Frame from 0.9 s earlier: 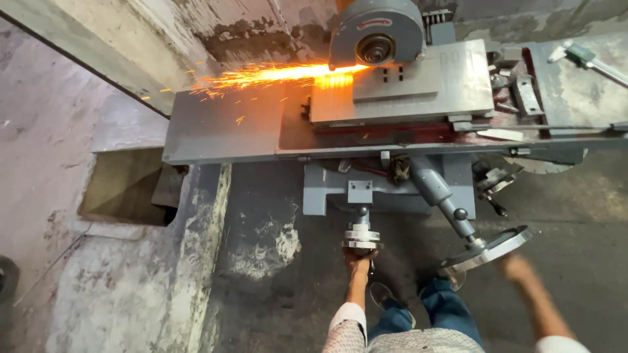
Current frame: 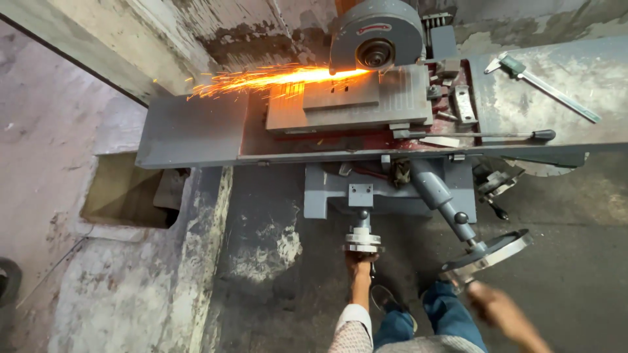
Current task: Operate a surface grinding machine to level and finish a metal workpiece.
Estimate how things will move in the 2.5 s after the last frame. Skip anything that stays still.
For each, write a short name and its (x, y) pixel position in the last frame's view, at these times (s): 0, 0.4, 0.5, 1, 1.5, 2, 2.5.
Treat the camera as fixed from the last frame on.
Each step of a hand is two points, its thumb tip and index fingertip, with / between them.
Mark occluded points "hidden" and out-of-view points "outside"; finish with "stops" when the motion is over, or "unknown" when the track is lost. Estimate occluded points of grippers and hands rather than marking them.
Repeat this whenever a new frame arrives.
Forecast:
left hand: (376, 253)/(358, 239) (364, 247)/(346, 240) (359, 246)/(349, 238) (341, 234)/(354, 245) (338, 234)/(356, 243) (346, 232)/(349, 237) (363, 244)/(351, 236)
right hand: (480, 284)/(479, 298) (519, 261)/(519, 276) (536, 245)/(542, 254) (529, 258)/(525, 273) (498, 275)/(489, 289) (464, 282)/(462, 294) (475, 277)/(475, 293)

